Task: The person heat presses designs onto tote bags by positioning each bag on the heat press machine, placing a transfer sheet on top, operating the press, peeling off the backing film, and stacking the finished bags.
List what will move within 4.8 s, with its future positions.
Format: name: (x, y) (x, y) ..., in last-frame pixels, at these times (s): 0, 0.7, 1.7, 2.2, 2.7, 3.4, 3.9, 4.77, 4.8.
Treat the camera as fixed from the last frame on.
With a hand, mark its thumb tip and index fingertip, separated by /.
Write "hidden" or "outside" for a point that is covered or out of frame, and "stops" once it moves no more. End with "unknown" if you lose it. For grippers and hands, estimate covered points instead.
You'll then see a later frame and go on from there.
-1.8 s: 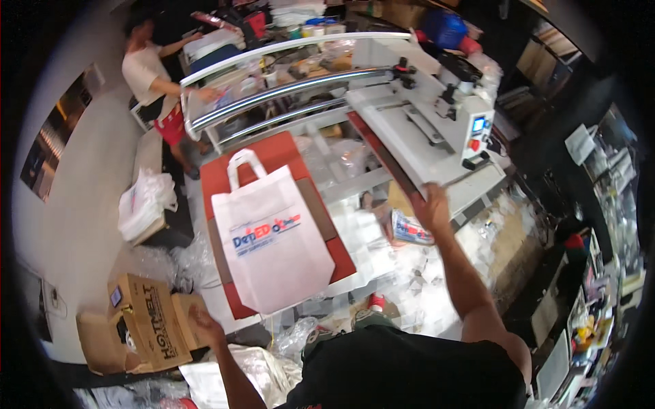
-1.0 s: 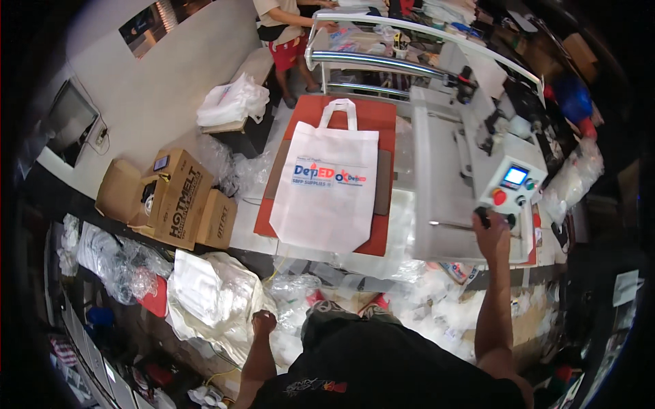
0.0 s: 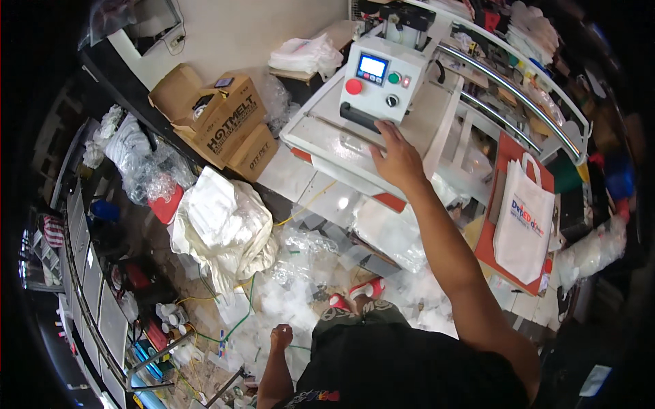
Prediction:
white heat press head with control box: (374, 112) (381, 101) stops
white tote bag: hidden (430, 214) (430, 214) (407, 208) (407, 214) (445, 296) (590, 196) (504, 226) (503, 226)
clear transfer film: (528, 217) (528, 217) (425, 308) hidden hidden hidden hidden hidden hidden
left hand: (287, 326)/(288, 326) (318, 322)/(317, 324) (350, 341)/(347, 340) (298, 383)/(292, 380) (312, 335)/(307, 332) (395, 264)/(392, 250) (545, 187)/(549, 173) (516, 241)/(521, 224) (516, 242)/(521, 224)
right hand: (378, 147)/(384, 129) (530, 237)/(533, 234) (435, 297)/(437, 302) (403, 231)/(413, 238) (420, 237)/(420, 236) (473, 294)/(474, 279) (603, 250)/(608, 243) (520, 212)/(525, 200) (518, 206)/(523, 194)

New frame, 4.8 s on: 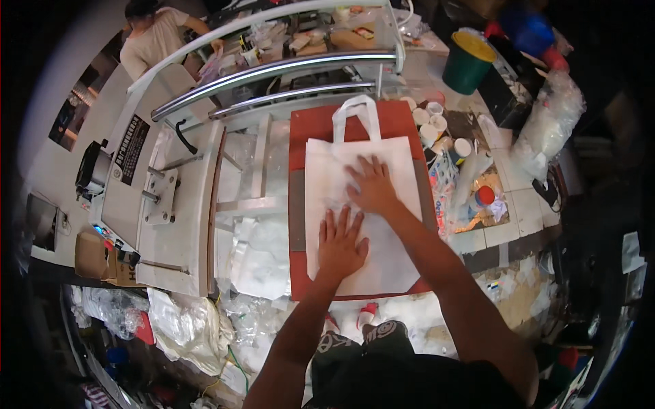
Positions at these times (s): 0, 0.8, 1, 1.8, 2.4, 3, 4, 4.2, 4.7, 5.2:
white heat press head with control box: (159, 199) (159, 199) (159, 199) (159, 199) (159, 199) (159, 199) (159, 199) (160, 209) (161, 194) (188, 199)
clear transfer film: hidden hidden hidden (359, 291) (339, 322) (363, 211) (356, 216) stops
left hand: (362, 242)/(358, 216) (274, 311)/(265, 296) (284, 367)/(278, 356) (299, 404)/(294, 396) (300, 379)/(296, 372) (281, 269)/(284, 256) (295, 246)/(282, 222) (203, 265)/(187, 251) (154, 258)/(139, 250) (195, 266)/(176, 252)
right hand: (350, 190)/(351, 168) (453, 279)/(453, 281) (387, 294)/(393, 287) (362, 266)/(366, 257) (364, 318)/(359, 312) (393, 185)/(389, 178) (421, 229)/(430, 210) (479, 248)/(485, 245) (503, 295)/(512, 293) (340, 258)/(347, 247)

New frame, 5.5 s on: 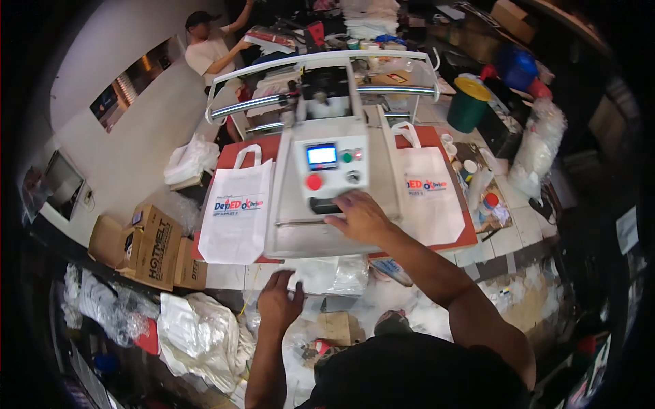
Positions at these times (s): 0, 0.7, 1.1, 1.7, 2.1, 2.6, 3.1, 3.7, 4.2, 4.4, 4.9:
white heat press head with control box: (330, 174) (417, 163) (402, 164) stops
clear transfer film: (237, 207) (237, 207) (237, 207) (244, 208) (213, 277) hidden hidden hidden hidden hidden hidden
left hand: (298, 286)/(291, 275) (252, 335)/(247, 330) (239, 328)/(236, 325) (208, 338)/(209, 342) (212, 330)/(212, 335) (226, 314)/(227, 316) (266, 210)/(265, 195) (260, 205)/(258, 193) (253, 201)/(256, 188) (280, 229)/(290, 221) (275, 345)/(271, 343)
right hand: (332, 219)/(343, 204) (421, 198)/(432, 198) (356, 208)/(365, 204) (268, 197)/(271, 194) (236, 291)/(236, 287) (367, 329)/(379, 329) (369, 356)/(374, 359) (368, 357)/(370, 359) (364, 357)/(364, 361) (368, 362)/(370, 363) (345, 293)/(352, 294)

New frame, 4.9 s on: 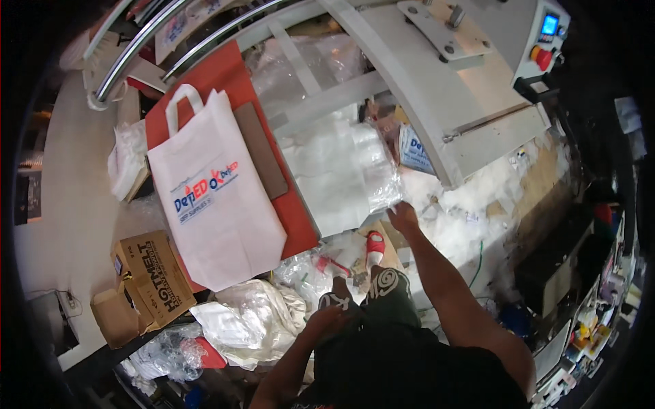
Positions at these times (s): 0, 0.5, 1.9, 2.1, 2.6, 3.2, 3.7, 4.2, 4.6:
white tote bag: (330, 179) (327, 173) (435, 393) hidden (79, 232) (191, 213) (198, 203) (209, 197) (210, 198)
left hand: (350, 318)/(342, 315) (335, 348)/(327, 351) (337, 273)/(327, 256) (227, 285)/(215, 256) (109, 238)/(98, 220) (194, 225)/(183, 210) (240, 220)/(223, 195) (223, 207)/(201, 184) (233, 215)/(203, 183)
right hand: (390, 211)/(397, 209) (361, 186)/(371, 184) (477, 273)/(483, 250) (483, 278)/(490, 237) (195, 155)/(182, 137) (264, 173)/(260, 161) (201, 177)/(194, 161) (185, 153)/(180, 132) (231, 204)/(223, 178)

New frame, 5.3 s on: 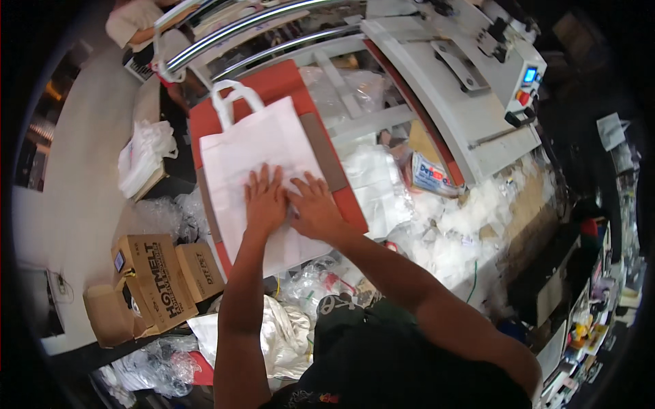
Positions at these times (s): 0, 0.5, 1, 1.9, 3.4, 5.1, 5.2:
white heat press head with control box: (466, 77) (466, 77) (466, 77) (466, 77) (466, 77) (452, 75) (421, 82)
white tote bag: (374, 189) (374, 189) (377, 184) (356, 199) stops
clear transfer film: (431, 174) (431, 174) (431, 174) (428, 180) (262, 203) (259, 184) (259, 184)
left hand: (282, 192)/(274, 169) (284, 196)/(272, 173) (284, 196)/(269, 175) (280, 200)/(263, 177) (230, 211)/(225, 205) (257, 326)/(255, 326) (269, 328)/(271, 330)
right hand: (298, 215)/(293, 192) (383, 195)/(396, 191) (396, 201)/(403, 197) (433, 185)/(438, 169) (310, 193)/(306, 169) (482, 130)/(494, 116) (457, 141)/(466, 124)

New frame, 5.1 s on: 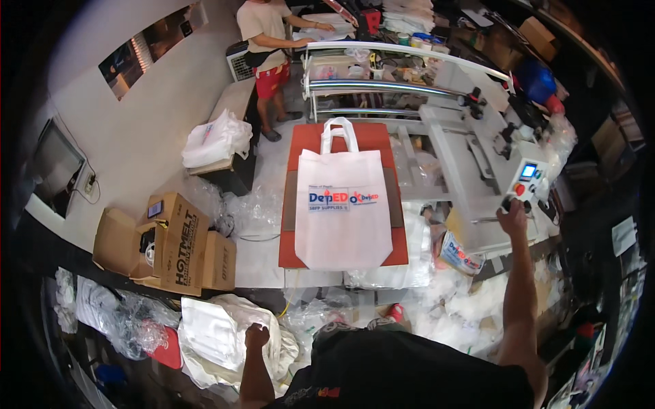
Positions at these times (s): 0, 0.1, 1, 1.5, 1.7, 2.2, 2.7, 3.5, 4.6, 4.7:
white heat press head with control box: (489, 169) (466, 168) (326, 188) (328, 175) stops
white tote bag: (391, 251) (391, 251) (391, 251) (391, 251) (391, 251) (391, 251) (391, 251) (397, 246) (434, 248) (450, 249)
clear transfer film: hidden hidden (508, 196) (508, 196) (508, 196) (493, 189) (498, 220) hidden hidden hidden
left hand: (262, 326)/(259, 326) (272, 332)/(272, 336) (361, 404)/(362, 405) outside/(366, 408) (365, 397)/(364, 399) (411, 364)/(408, 366) (413, 374)/(411, 377) outside (390, 369)/(388, 369) (397, 338)/(394, 337)
right hand: (502, 211)/(513, 201) (482, 212)/(491, 201) (361, 235)/(355, 206) (474, 239)/(475, 229) (496, 225)/(497, 218) (500, 186)/(500, 180) (494, 262)/(492, 260) (406, 255)/(416, 256) (440, 240)/(440, 238) (464, 246)/(464, 244)

